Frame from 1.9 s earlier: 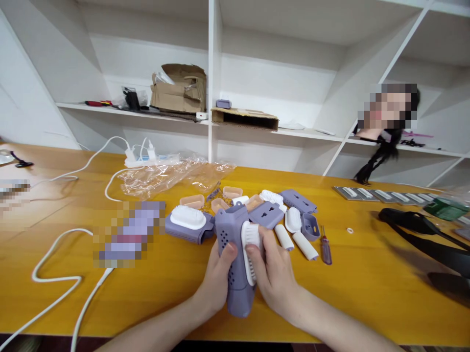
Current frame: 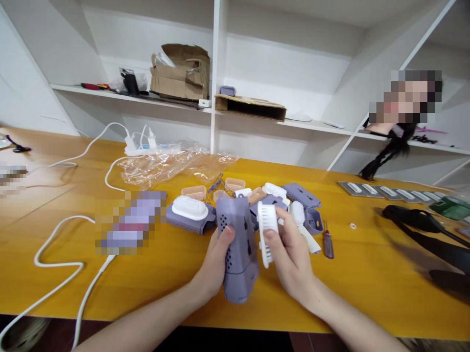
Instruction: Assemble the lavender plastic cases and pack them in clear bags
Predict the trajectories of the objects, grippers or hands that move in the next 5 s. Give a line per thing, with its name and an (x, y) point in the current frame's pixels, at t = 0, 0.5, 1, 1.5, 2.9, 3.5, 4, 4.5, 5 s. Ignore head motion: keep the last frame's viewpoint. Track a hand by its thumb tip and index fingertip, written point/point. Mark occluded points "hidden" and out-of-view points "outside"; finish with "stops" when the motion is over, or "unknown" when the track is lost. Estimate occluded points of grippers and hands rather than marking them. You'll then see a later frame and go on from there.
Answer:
lavender plastic case with vent holes: (237, 248) (239, 252) (238, 250) (243, 256) (253, 244) stops
white oval brush pad: (267, 234) (256, 235) (254, 240) (255, 240) (273, 238) hidden hidden hidden hidden
white ribbed roller: (288, 231) (288, 231) (288, 231) (288, 231) (288, 213) (304, 230) (283, 235) stops
left hand: (230, 222)/(244, 221) (236, 227)/(243, 220) (233, 225)/(241, 219) (239, 230)/(249, 227) (261, 272)/(245, 216) (260, 276)/(251, 218) (258, 270)/(251, 217) stops
right hand: (267, 230)/(265, 212) (256, 232)/(258, 215) (254, 238)/(254, 218) (255, 231)/(255, 218) (290, 218)/(283, 208) (310, 228)/(297, 204) (280, 226)/(273, 211) stops

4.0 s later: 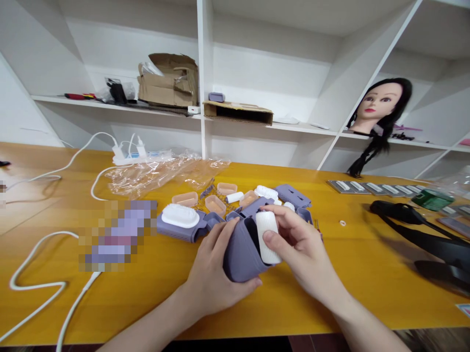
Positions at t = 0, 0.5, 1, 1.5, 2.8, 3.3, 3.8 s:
lavender plastic case with vent holes: (246, 250) (246, 250) (246, 250) (248, 254) (250, 249) (245, 249) (211, 245)
white ribbed roller: (268, 237) (267, 237) (266, 239) (266, 248) (264, 236) (258, 235) (214, 193)
left hand: (249, 274)/(239, 221) (249, 275)/(239, 221) (250, 275)/(240, 221) (253, 280)/(242, 224) (254, 279)/(243, 221) (255, 279)/(244, 221) (203, 213)/(219, 214)
right hand: (264, 229)/(259, 213) (264, 229)/(258, 212) (264, 232)/(259, 214) (264, 242)/(255, 222) (266, 216)/(246, 210) (258, 227)/(244, 212) (259, 206)/(250, 206)

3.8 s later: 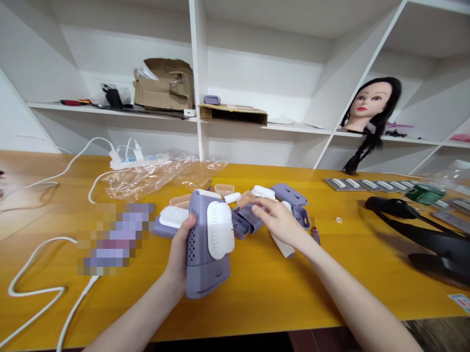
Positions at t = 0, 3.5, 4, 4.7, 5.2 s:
lavender plastic case with vent holes: (208, 244) (223, 267) (258, 237) (262, 233) (268, 232)
white oval brush pad: (220, 230) (234, 257) (264, 226) (267, 223) (273, 221)
white ribbed roller: (209, 194) (244, 211) (258, 192) (261, 191) (265, 188)
left hand: (199, 214)/(216, 214) (218, 221)/(251, 238) (213, 190)/(212, 194) (200, 166)/(200, 158) (227, 185)/(233, 185)
right hand: (254, 205)/(246, 206) (260, 200)/(243, 191) (263, 198)/(260, 201) (270, 195)/(269, 197) (274, 192)/(271, 196)

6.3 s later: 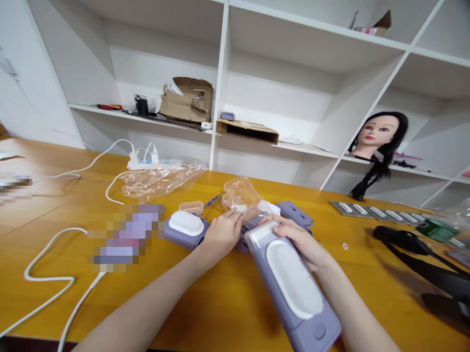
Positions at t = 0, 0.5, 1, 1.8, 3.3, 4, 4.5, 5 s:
lavender plastic case with vent holes: (292, 286) (276, 277) (266, 270) (266, 267) (250, 258) (243, 242) (251, 249) (246, 245)
white oval brush pad: (293, 279) (273, 260) (263, 262) (266, 258) (252, 249) (241, 231) (254, 238) (250, 234)
white ribbed roller: (264, 234) (250, 229) (248, 227) (253, 222) (254, 216) (241, 204) hidden hidden
clear plastic bag: (242, 198) (245, 193) (244, 187) (243, 172) (239, 193) (245, 175) (258, 186) (259, 178)
left hand: (240, 218)/(244, 216) (237, 216)/(242, 208) (240, 213)/(242, 206) (240, 221)/(234, 203) (249, 224)/(245, 213) (236, 211)/(234, 210) (250, 224)/(250, 216) (247, 220)/(246, 214)
right hand: (271, 228)/(264, 224) (257, 223)/(258, 226) (256, 223)/(258, 225) (261, 219)/(265, 222) (270, 217)/(265, 209) (264, 220)/(258, 215) (265, 214)/(272, 209) (263, 218)/(258, 216)

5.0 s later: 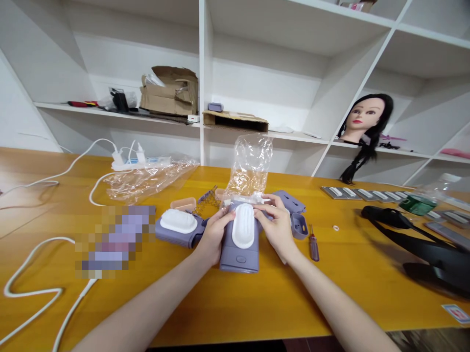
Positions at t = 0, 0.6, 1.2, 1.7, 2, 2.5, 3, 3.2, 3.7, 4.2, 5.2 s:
lavender plastic case with vent holes: (241, 237) (242, 240) (243, 237) (239, 230) (237, 224) (250, 210) (251, 206) (241, 197) (259, 199) (258, 203) (227, 205)
white oval brush pad: (244, 226) (247, 229) (249, 230) (242, 220) (238, 215) (251, 203) (251, 198) (236, 186) (261, 188) (261, 190) (224, 191)
clear plastic bag: (250, 169) (255, 176) (252, 175) (244, 177) (242, 170) (247, 171) (239, 168) (241, 168) (256, 190) (257, 207) (235, 222)
left hand: (239, 212)/(239, 207) (242, 214)/(240, 208) (244, 214)/(239, 206) (236, 206)/(236, 208) (230, 204)/(227, 206) (240, 215)/(241, 204) (258, 240)/(234, 190) (249, 223)/(226, 186) (244, 222)/(242, 202) (240, 216)/(229, 190) (223, 199)/(233, 197)
right hand: (256, 209)/(251, 207) (260, 211)/(253, 209) (264, 208)/(261, 214) (265, 206)/(265, 204) (253, 216)/(254, 195) (265, 204)/(266, 192) (265, 203)/(265, 187) (246, 222)/(255, 192) (274, 197)/(272, 199) (266, 202)/(262, 204) (239, 226)/(249, 194)

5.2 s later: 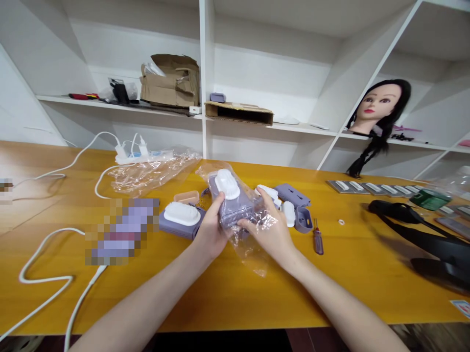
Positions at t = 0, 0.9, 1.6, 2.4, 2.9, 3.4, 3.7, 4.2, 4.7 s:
lavender plastic case with vent holes: (231, 198) (218, 189) (217, 185) (246, 173) (230, 170) (232, 174) stops
white oval brush pad: (228, 184) (213, 176) (214, 173) (242, 164) (227, 164) (231, 169) stops
clear plastic bag: (239, 215) (233, 213) (222, 198) (245, 173) (231, 171) (234, 174) stops
left hand: (226, 192)/(237, 190) (222, 191)/(231, 192) (228, 191)/(232, 188) (246, 211)/(250, 213) (249, 212)/(252, 217) (250, 215)/(253, 220) (229, 201)/(234, 202) (226, 229)/(231, 230) (233, 227)/(232, 233)
right hand: (243, 219)/(253, 187) (257, 198)/(245, 194) (241, 193)/(241, 192) (259, 165)/(258, 165) (243, 158)/(243, 159) (253, 158)/(254, 159) (254, 178)/(253, 175) (252, 240)/(245, 237) (247, 213)/(240, 216)

